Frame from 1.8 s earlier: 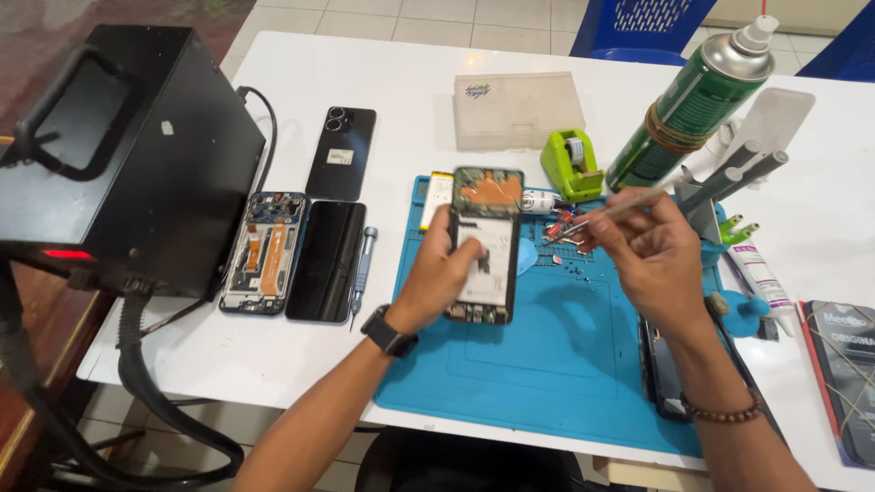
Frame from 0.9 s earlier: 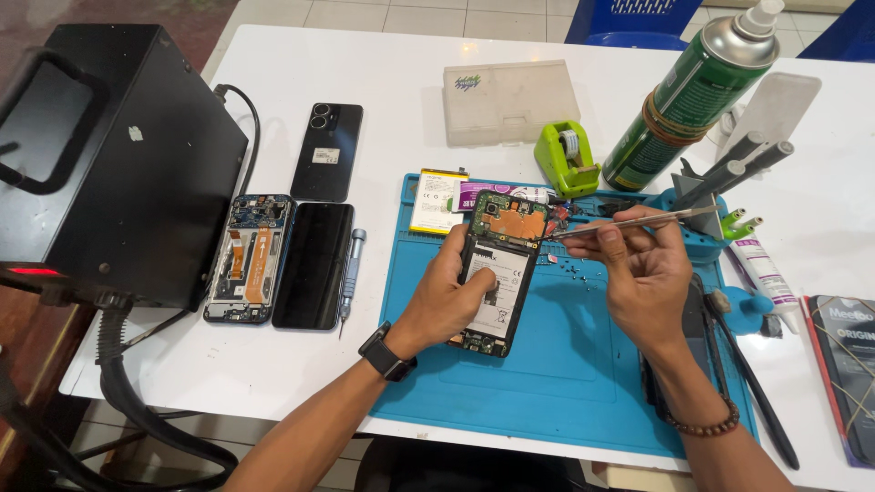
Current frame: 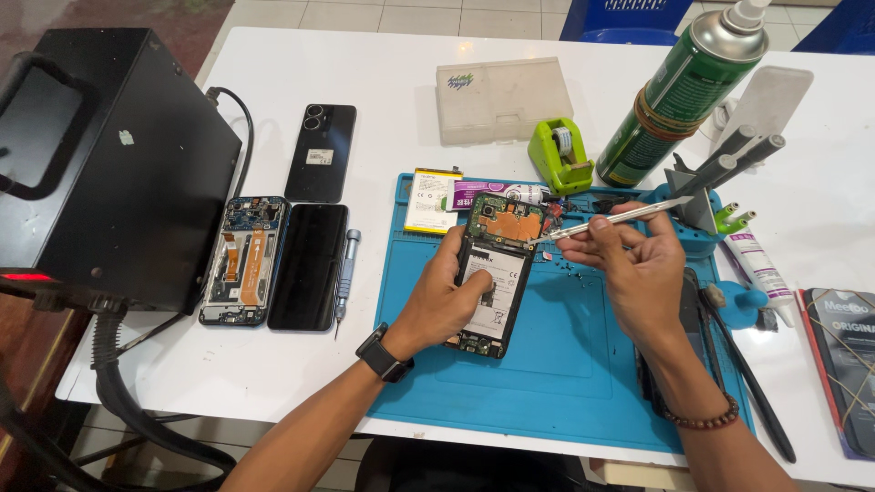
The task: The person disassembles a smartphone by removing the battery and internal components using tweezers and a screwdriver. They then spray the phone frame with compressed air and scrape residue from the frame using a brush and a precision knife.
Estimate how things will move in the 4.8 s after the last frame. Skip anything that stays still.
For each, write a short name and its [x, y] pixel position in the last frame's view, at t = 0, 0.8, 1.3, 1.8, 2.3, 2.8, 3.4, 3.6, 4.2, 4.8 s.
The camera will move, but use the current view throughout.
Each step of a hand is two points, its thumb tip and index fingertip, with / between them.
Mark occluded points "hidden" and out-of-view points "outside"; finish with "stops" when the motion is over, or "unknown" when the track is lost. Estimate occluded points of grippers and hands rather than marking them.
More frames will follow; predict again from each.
opened smartphone with green circuit board and copper foil: [495, 276] [488, 261] [488, 257] [483, 251] [479, 247] [475, 243] [464, 239] [461, 240] stops
white phone battery with black edges: [489, 291] [489, 276] [489, 271] [484, 266] [482, 261] [480, 257] [468, 255] [462, 255] [463, 253] [456, 255]
thin metal pry tool: [615, 219] [622, 241] [612, 235] [629, 256] [627, 279] [585, 312] [587, 249] [593, 247] [597, 272] [579, 262]
left hand: [486, 275]/[489, 235] [491, 267]/[487, 228] [492, 260]/[482, 222] [507, 273]/[477, 217] [504, 265]/[470, 213] [507, 263]/[460, 208] [509, 263]/[457, 207] [508, 266]/[449, 205] [507, 261]/[443, 198] [499, 265]/[437, 198]
right hand: [600, 221]/[609, 210] [598, 247]/[627, 226] [603, 247]/[611, 208] [606, 259]/[626, 243] [583, 281]/[625, 263] [539, 294]/[570, 292] [580, 244]/[583, 239] [580, 249]/[590, 237] [563, 272]/[590, 257] [560, 263]/[568, 256]

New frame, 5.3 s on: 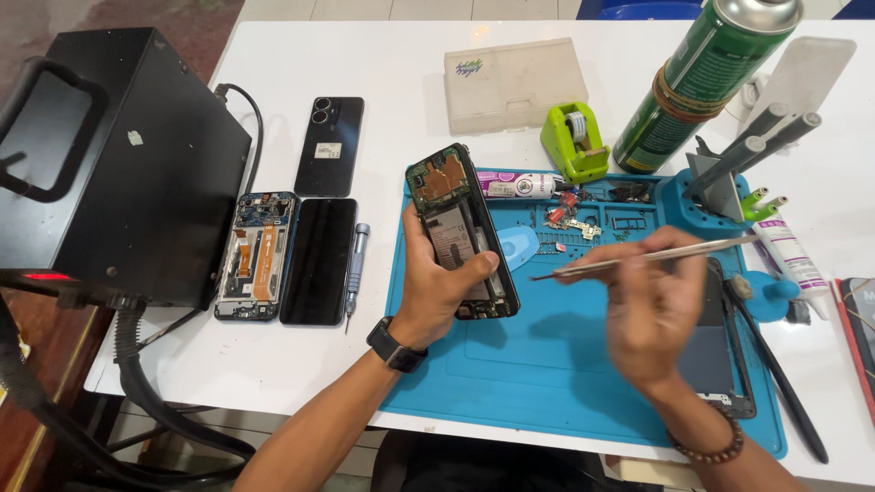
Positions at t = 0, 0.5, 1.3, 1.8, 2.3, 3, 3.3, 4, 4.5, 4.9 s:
opened smartphone with green circuit board and copper foil: [462, 234] [476, 242] [507, 235] [531, 214] [588, 175] [573, 185] [566, 188] [523, 221] [548, 248] [556, 255]
white phone battery with black edges: [457, 251] [468, 256] [471, 251] [473, 236] [400, 192] [416, 211] [425, 232] [435, 233] stops
thin metal pry tool: [645, 257] [568, 258] [584, 268] [613, 243] [672, 219] [660, 219] [652, 223] [594, 259] [779, 209] [730, 204]
left hand: [495, 256]/[448, 194] [503, 265]/[466, 198] [472, 258]/[472, 194] [474, 230]/[489, 221] [393, 185]/[419, 166] [450, 220]/[371, 172] [464, 244]/[384, 182] [479, 182]/[558, 190] [516, 206]/[581, 220] [524, 213]/[588, 229]
right hand: [637, 255]/[645, 242] [525, 298]/[518, 272] [538, 282]/[528, 270] [568, 255]/[561, 251] [622, 220]/[611, 219] [609, 224]/[597, 224] [602, 229]/[590, 227] [560, 260]/[568, 248] [752, 216]/[731, 187] [700, 200]/[713, 197]

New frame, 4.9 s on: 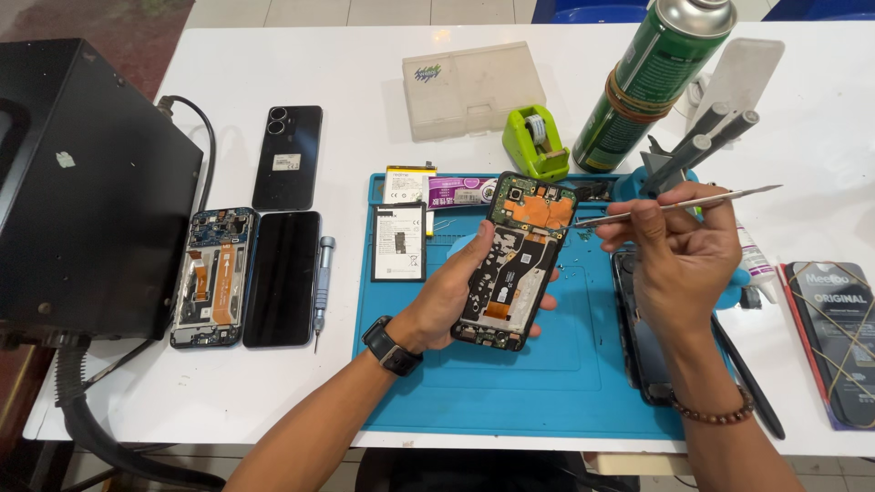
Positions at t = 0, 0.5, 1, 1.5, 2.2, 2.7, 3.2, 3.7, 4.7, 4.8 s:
opened smartphone with green circuit board and copper foil: [515, 262] [517, 268] [498, 250] [494, 246] [491, 248] [497, 252] [501, 251] [499, 252] [465, 234] [462, 233]
thin metal pry tool: [675, 206] [654, 205] [654, 250] [647, 280] [662, 281] [617, 291] hidden hidden [602, 297] [602, 296]
left hand: [481, 223]/[546, 235] [483, 226]/[550, 245] [463, 216]/[530, 222] [456, 211]/[526, 214] [456, 214]/[524, 218] [446, 214]/[527, 222] [458, 216]/[529, 238] [458, 217]/[534, 229] [435, 222]/[505, 207] [432, 224]/[499, 207]
right hand: [647, 204]/[660, 200] [635, 198]/[652, 191] [667, 187]/[666, 182] [628, 298]/[645, 291] [632, 303]/[667, 289] [592, 282]/[617, 245] [523, 239]/[526, 220] [532, 253]/[532, 238] [606, 336]/[622, 296] [610, 331]/[622, 303]

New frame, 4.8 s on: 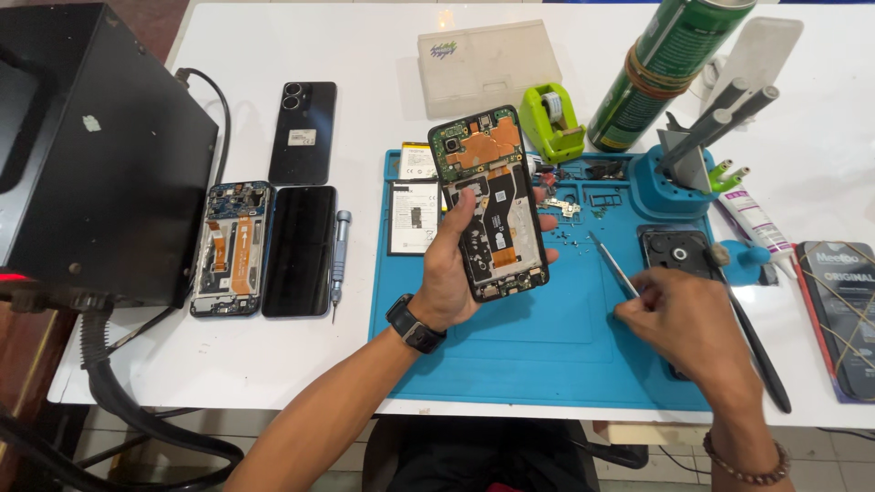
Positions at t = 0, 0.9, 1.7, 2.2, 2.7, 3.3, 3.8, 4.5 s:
opened smartphone with green circuit board and copper foil: [489, 205] [473, 190] [479, 196] [481, 196] [479, 200] [488, 206] [480, 202] [491, 201]
thin metal pry tool: [621, 275] [641, 219] [612, 214] [607, 217] [675, 303] hidden hidden hidden
left hand: [462, 194]/[526, 180] [453, 189]/[521, 176] [461, 192]/[520, 174] [466, 188]/[527, 181] [462, 190]/[519, 177] [477, 200]/[525, 186] [420, 186]/[506, 165] [443, 184]/[507, 165]
right hand: [628, 310]/[640, 282] [609, 227]/[617, 213] [597, 226]/[593, 215] [597, 223]/[591, 217] [646, 294]/[666, 263] [533, 266]/[549, 247] [482, 311]/[507, 254] [511, 298]/[527, 246]

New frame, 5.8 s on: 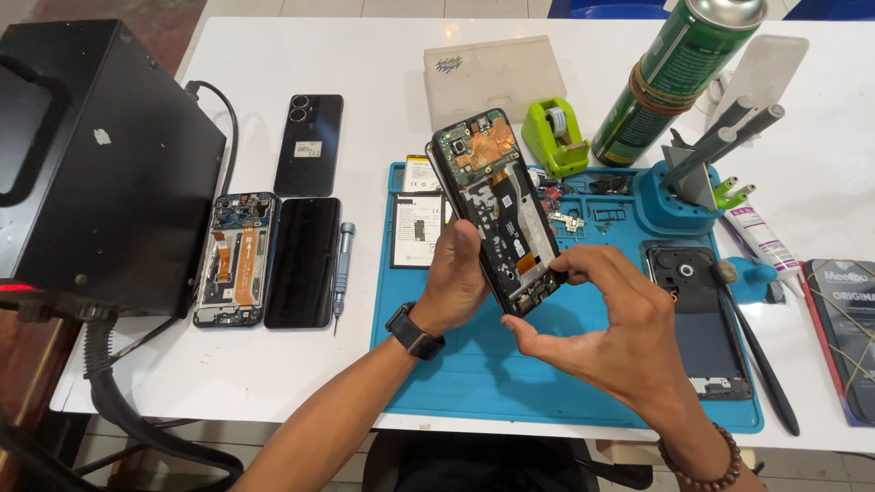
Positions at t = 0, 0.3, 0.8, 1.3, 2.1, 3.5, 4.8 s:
opened smartphone with green circuit board and copper foil: [499, 213] [500, 214] [499, 214] [498, 213] [501, 211] [493, 223] [530, 240]
left hand: [463, 226]/[508, 203] [459, 227]/[519, 202] [457, 228]/[529, 200] [450, 222]/[525, 195] [533, 267]/[541, 216] [511, 262]/[529, 229] [556, 280]/[560, 259]
right hand: [517, 319]/[558, 263] [520, 321]/[570, 259] [520, 325]/[564, 265] [516, 325]/[571, 264] [520, 317]/[570, 264] [539, 321]/[549, 282] [726, 312]/[726, 300]

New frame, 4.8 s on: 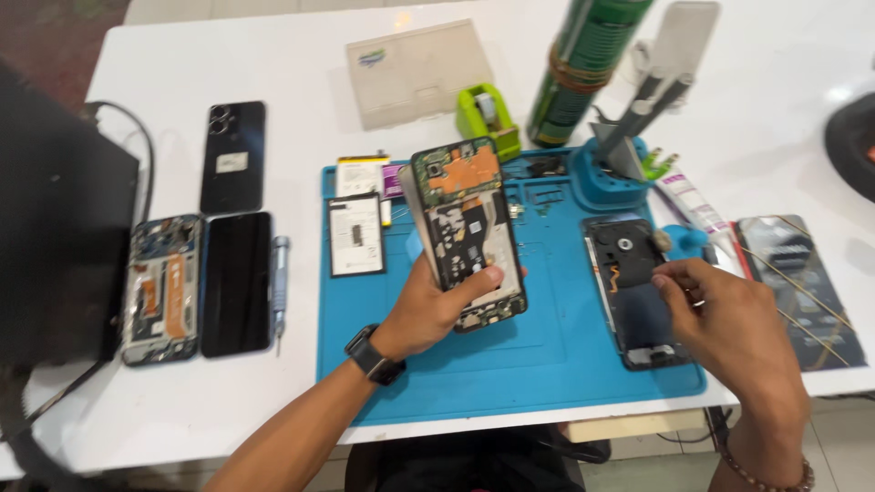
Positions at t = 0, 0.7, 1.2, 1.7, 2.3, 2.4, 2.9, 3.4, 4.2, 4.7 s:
opened smartphone with green circuit board and copper foil: [469, 235] [487, 246] [484, 244] [460, 233] [441, 215] [443, 216] [444, 217] [447, 221] [448, 220] [440, 217]
thin metal pry tool: [596, 273] [592, 269] [587, 274] [573, 282] [634, 247] [633, 246] [620, 258] [604, 269] [607, 230] [619, 244]
left hand: [497, 273]/[502, 251] [509, 285]/[512, 254] [509, 282]/[515, 253] [489, 275]/[500, 245] [466, 265]/[479, 239] stops
right hand: [667, 285]/[668, 273] [592, 309]/[598, 280] [583, 303]/[591, 276] [574, 289]/[574, 269] [611, 246]/[622, 233] [608, 242]/[617, 228] [609, 251]/[619, 240] [593, 262]/[606, 249] [591, 228]/[596, 220] [601, 246]/[612, 235]

